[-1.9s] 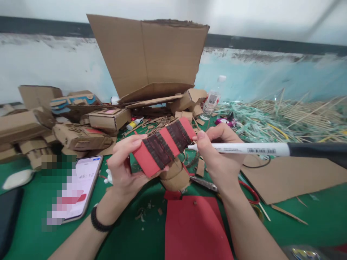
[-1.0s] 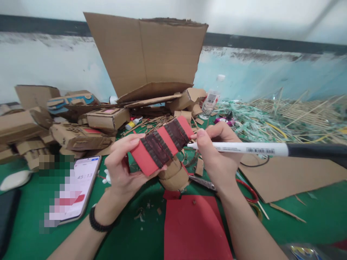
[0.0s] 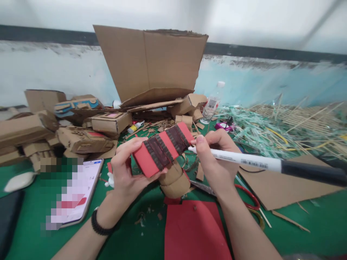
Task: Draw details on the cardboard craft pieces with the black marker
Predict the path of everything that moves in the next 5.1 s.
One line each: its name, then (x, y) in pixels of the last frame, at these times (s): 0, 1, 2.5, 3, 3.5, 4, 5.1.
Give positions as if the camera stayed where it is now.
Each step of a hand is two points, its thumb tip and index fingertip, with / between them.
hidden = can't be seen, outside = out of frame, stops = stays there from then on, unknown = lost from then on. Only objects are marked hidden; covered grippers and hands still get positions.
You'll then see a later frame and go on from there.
red and brown cardboard camera model: (164, 155) (167, 169) (167, 169) (169, 166) (168, 155) (169, 152) (173, 159)
white marker with black cap: (263, 163) (262, 156) (251, 140) (247, 144) (220, 161) (214, 162) (238, 158)
left hand: (170, 174)/(143, 143) (167, 185)/(141, 145) (165, 180)/(139, 146) (165, 172)/(145, 144) (158, 156)/(141, 132) (156, 157)/(144, 136) (164, 162)/(147, 139)
right hand: (196, 138)/(205, 152) (210, 130)/(204, 134) (209, 133)/(206, 150) (217, 130)/(208, 141) (200, 139)/(197, 128) (198, 138)/(195, 132) (217, 132)/(211, 129)

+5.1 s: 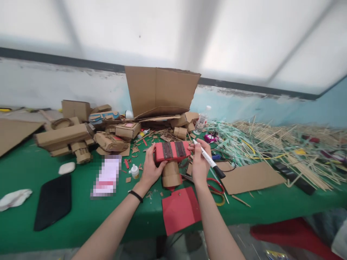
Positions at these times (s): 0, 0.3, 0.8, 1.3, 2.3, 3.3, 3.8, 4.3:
red and brown cardboard camera model: (172, 157) (172, 159) (174, 141) (166, 151) (173, 155) (164, 160) (166, 160) (174, 157)
white marker with black cap: (208, 158) (205, 158) (216, 174) (199, 187) (210, 170) (201, 145) (176, 127) (188, 132)
left hand: (166, 159)/(155, 143) (161, 163)/(153, 148) (145, 161)/(151, 146) (142, 159)/(151, 155) (157, 173)/(154, 155) (164, 187)/(164, 178) (161, 153)/(154, 142) (170, 139)/(170, 141)
right hand: (198, 143)/(196, 140) (196, 146)/(194, 143) (206, 152)/(201, 150) (184, 161)/(186, 156) (200, 152)/(196, 151) (190, 131)/(183, 129) (160, 121)/(162, 122) (176, 123)/(176, 123)

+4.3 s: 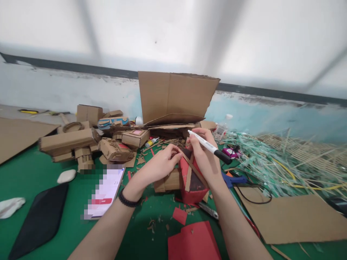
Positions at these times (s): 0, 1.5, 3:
white marker with black cap: (209, 147) (195, 128) (190, 126)
left hand: (184, 153)/(184, 155) (186, 155)/(177, 152) (186, 156)/(178, 152)
right hand: (192, 134)/(192, 133) (182, 133)/(184, 140) (184, 137)/(189, 144)

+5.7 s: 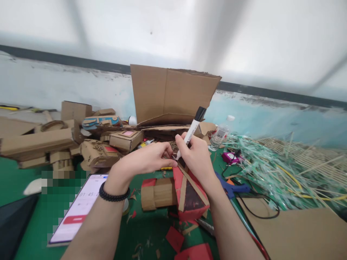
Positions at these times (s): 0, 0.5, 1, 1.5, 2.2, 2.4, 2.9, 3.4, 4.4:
red and brown cardboard camera model: (183, 191) (183, 191) (184, 192) (183, 191) (183, 191) (183, 191) (183, 191) (171, 188) (179, 177)
white marker with black cap: (191, 131) (192, 134) (193, 132) (192, 132) (191, 133) (191, 132) (187, 133) (202, 136) (210, 130)
left hand: (180, 164)/(171, 160) (181, 164)/(171, 160) (181, 164)/(171, 160) (182, 164)/(170, 160) (176, 165)/(172, 161) (174, 165)/(172, 161) (174, 164)/(171, 159) (170, 153)/(173, 153) (185, 157)/(186, 141)
right hand: (176, 135)/(182, 149) (174, 136)/(180, 149) (176, 135)/(181, 149) (173, 136)/(180, 149) (175, 135)/(181, 150) (176, 136)/(182, 150) (175, 140)/(182, 152) (185, 127)/(181, 141) (193, 127)/(195, 141)

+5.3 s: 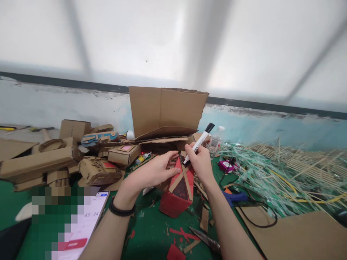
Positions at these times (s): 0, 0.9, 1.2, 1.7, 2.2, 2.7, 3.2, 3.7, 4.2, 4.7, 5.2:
red and brown cardboard camera model: (177, 189) (177, 189) (177, 190) (177, 189) (177, 186) (179, 184) (177, 183) (178, 182) stops
white marker with black cap: (199, 143) (199, 143) (198, 144) (212, 153) (208, 148) (208, 150) (207, 150) (211, 150) (209, 150) (208, 152) (210, 149)
right hand: (185, 144)/(189, 155) (184, 143)/(188, 155) (182, 144)/(186, 156) (187, 144)/(188, 156) (188, 148)/(191, 161) (188, 148)/(189, 161) (186, 151)/(190, 164) (189, 146)/(189, 159) stops

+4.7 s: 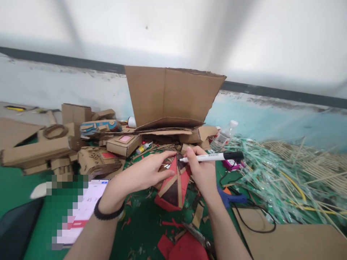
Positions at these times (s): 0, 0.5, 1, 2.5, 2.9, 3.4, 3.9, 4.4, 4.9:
right hand: (187, 147)/(187, 162) (188, 149)/(187, 163) (188, 150)/(188, 165) (186, 152)/(187, 167) (183, 156)/(187, 170) (181, 159)/(186, 173) (182, 158)/(186, 172) stops

